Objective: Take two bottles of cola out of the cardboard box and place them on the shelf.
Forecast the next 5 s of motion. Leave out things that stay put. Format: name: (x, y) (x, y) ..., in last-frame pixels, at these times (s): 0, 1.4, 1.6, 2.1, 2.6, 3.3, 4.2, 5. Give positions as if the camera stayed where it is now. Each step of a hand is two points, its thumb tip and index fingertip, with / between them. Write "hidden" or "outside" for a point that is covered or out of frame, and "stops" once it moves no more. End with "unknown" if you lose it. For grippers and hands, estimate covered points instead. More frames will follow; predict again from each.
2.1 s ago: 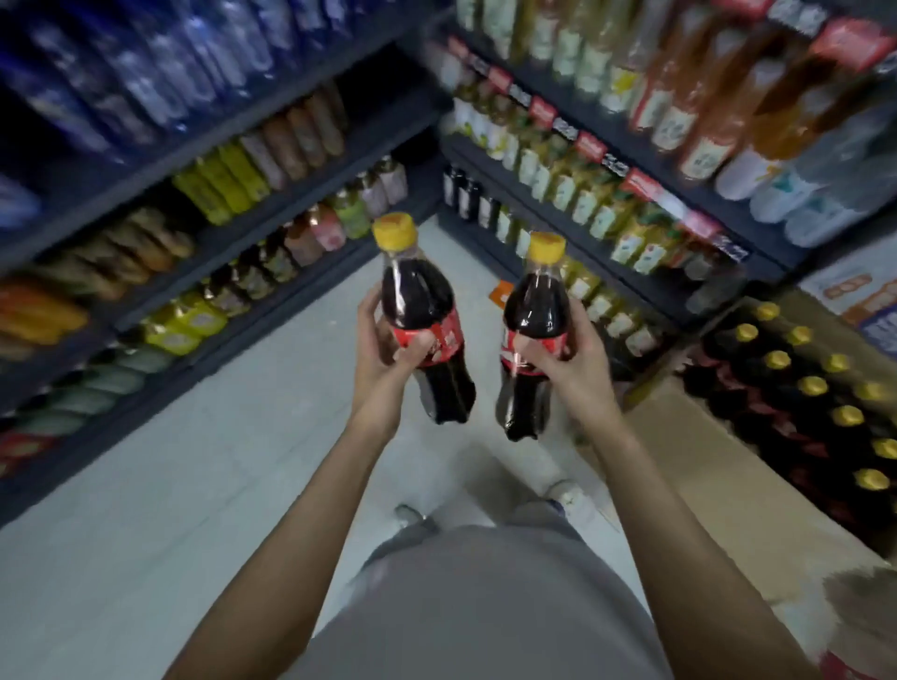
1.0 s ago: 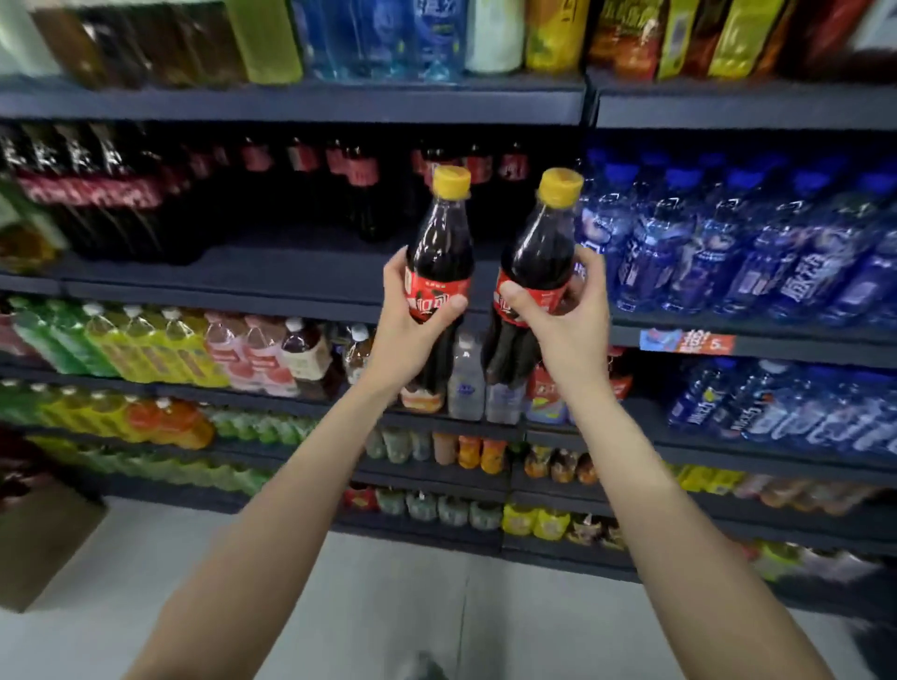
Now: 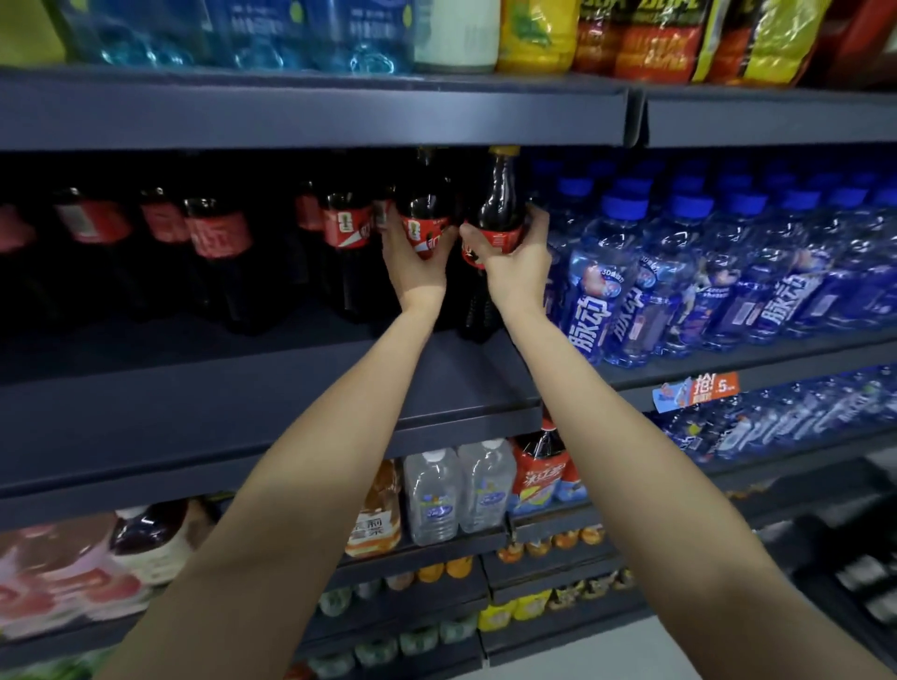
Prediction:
left hand: (456, 230)/(394, 205) (537, 371)/(531, 343) (807, 519)/(802, 502) outside unknown
right hand: (464, 228)/(514, 206) (587, 380)/(583, 346) outside/(874, 536) outside unknown

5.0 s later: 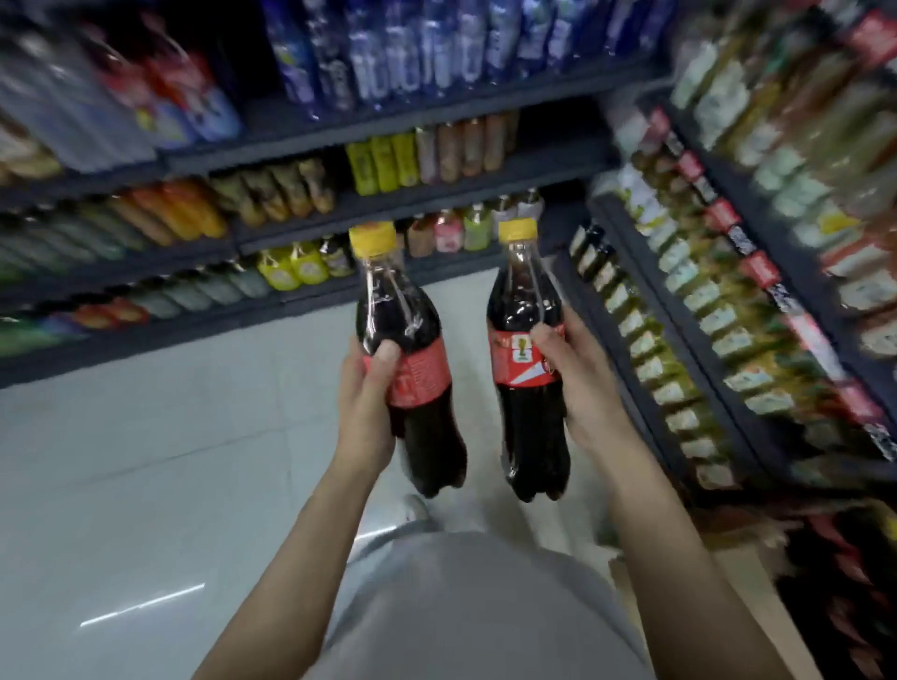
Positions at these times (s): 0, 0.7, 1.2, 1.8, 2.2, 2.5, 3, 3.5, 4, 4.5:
cola bottle with yellow cap: (411, 365) outside outside outside outside outside hidden hidden hidden hidden
cola bottle with yellow cap: (528, 362) outside outside outside outside outside hidden hidden hidden hidden
left hand: (405, 346)/(403, 326) outside outside outside outside outside outside/(10, 7) (426, 393)/(444, 400) (741, 561)/(749, 566) outside
right hand: (527, 333)/(522, 313) outside outside outside outside outside (72, 86)/(103, 89) (445, 466)/(471, 460) outside outside

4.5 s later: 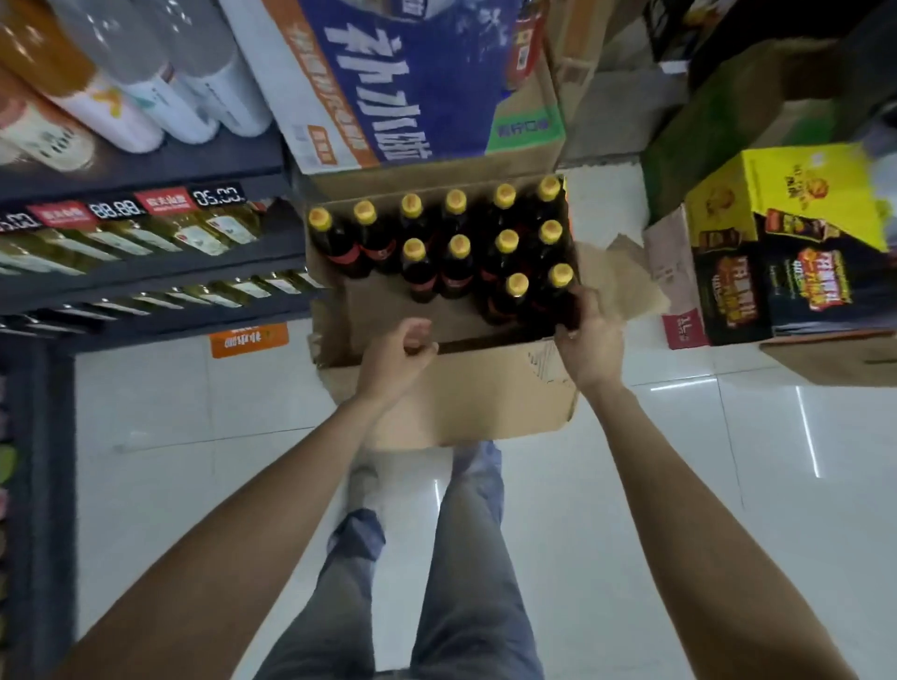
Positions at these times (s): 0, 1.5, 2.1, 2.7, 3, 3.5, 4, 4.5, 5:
cola bottle with yellow cap: (507, 297) outside hidden hidden hidden hidden hidden hidden hidden
cola bottle with yellow cap: (556, 294) outside hidden hidden hidden hidden hidden hidden hidden
left hand: (434, 344)/(429, 325) outside unknown
right hand: (563, 328)/(572, 291) outside unknown

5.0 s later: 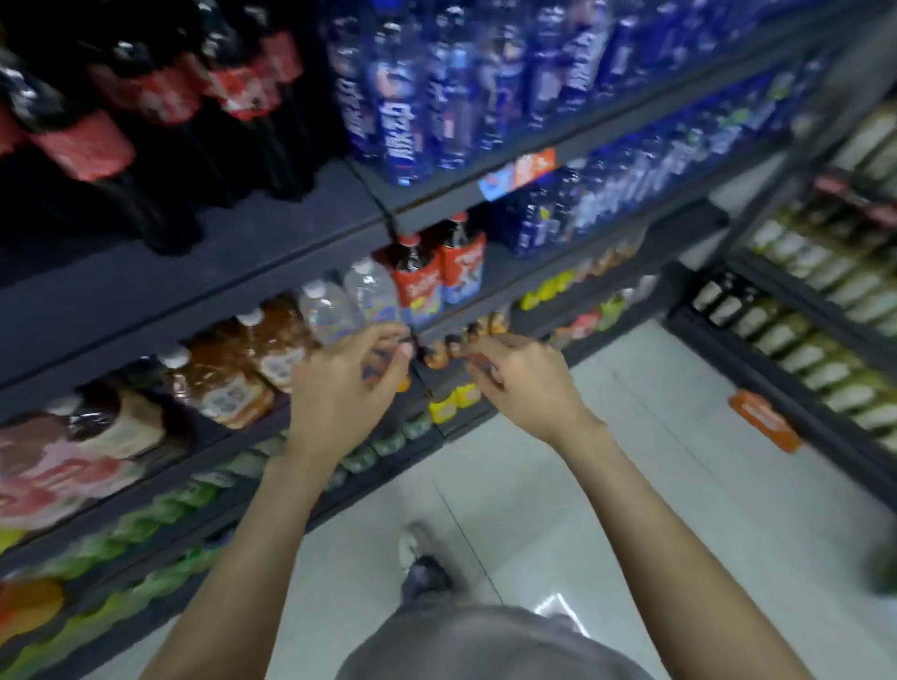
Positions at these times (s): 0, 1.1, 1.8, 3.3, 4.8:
cola bottle with yellow cap: hidden outside outside outside (188, 251)
left hand: (403, 342)/(406, 329) outside outside outside (12, 334)/outside
right hand: (473, 365)/(471, 358) outside outside outside (179, 186)/(171, 154)

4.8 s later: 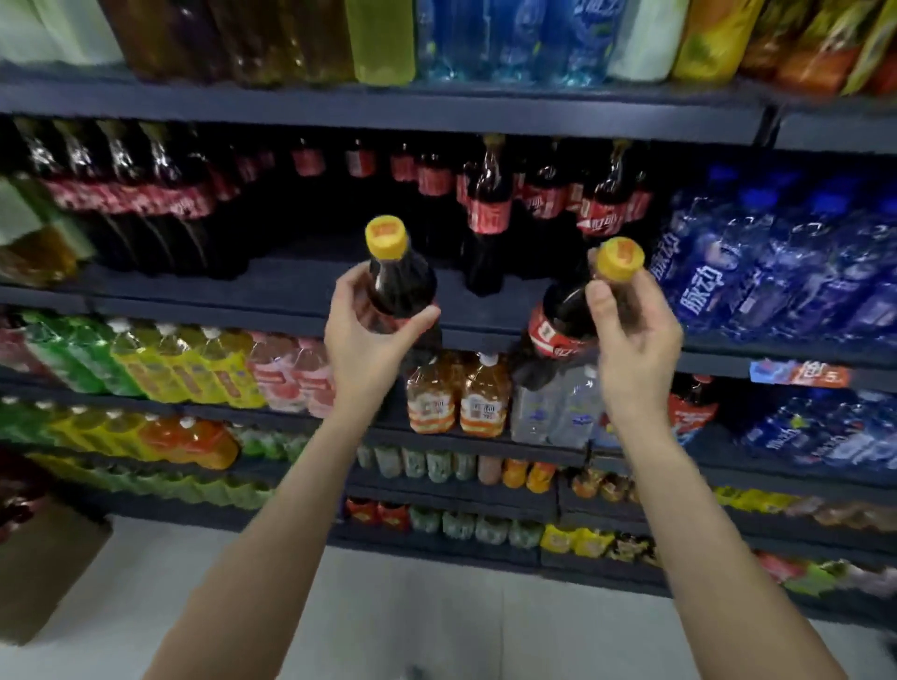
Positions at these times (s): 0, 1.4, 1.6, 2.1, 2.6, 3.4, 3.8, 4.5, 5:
cola bottle with yellow cap: (404, 294) (436, 209) (436, 207) stops
cola bottle with yellow cap: (568, 317) (537, 223) stops
left hand: (435, 308)/(381, 271) (456, 225)/(418, 194) (455, 233)/(413, 196) (471, 305)/(464, 274) (591, 649)/(601, 639) outside unknown
right hand: (594, 279)/(592, 257) (509, 247)/(571, 200) (509, 257)/(572, 211) (539, 322)/(557, 302) outside unknown

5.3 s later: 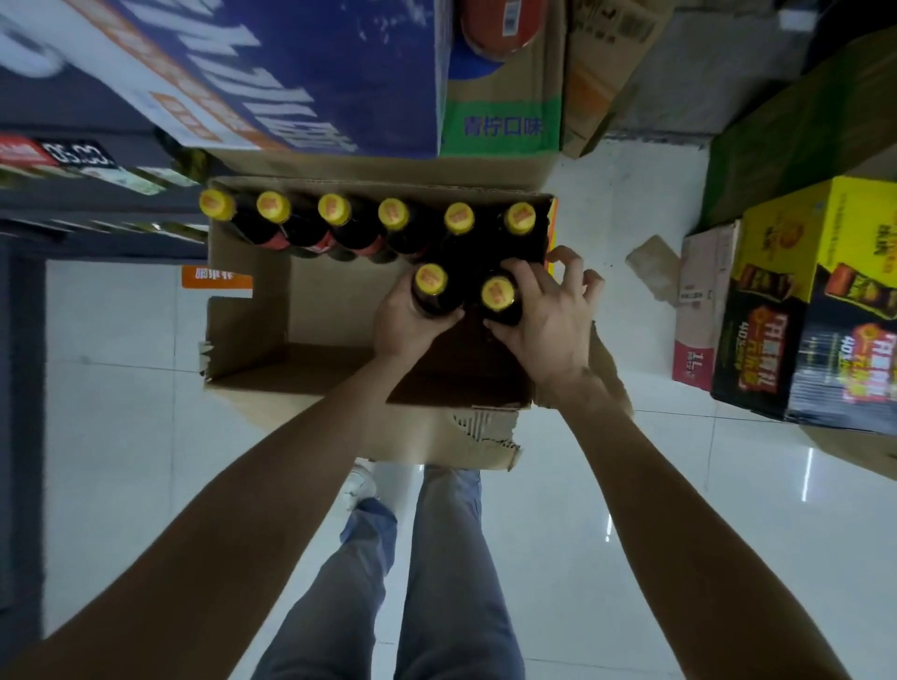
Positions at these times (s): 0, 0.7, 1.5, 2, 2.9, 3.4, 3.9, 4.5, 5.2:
cola bottle with yellow cap: (436, 290) outside outside hidden hidden outside hidden hidden hidden
cola bottle with yellow cap: (498, 299) (2, 568) outside outside hidden hidden hidden hidden hidden
left hand: (462, 312)/(429, 276) outside outside unknown
right hand: (493, 320)/(515, 266) outside/(9, 459) outside outside unknown

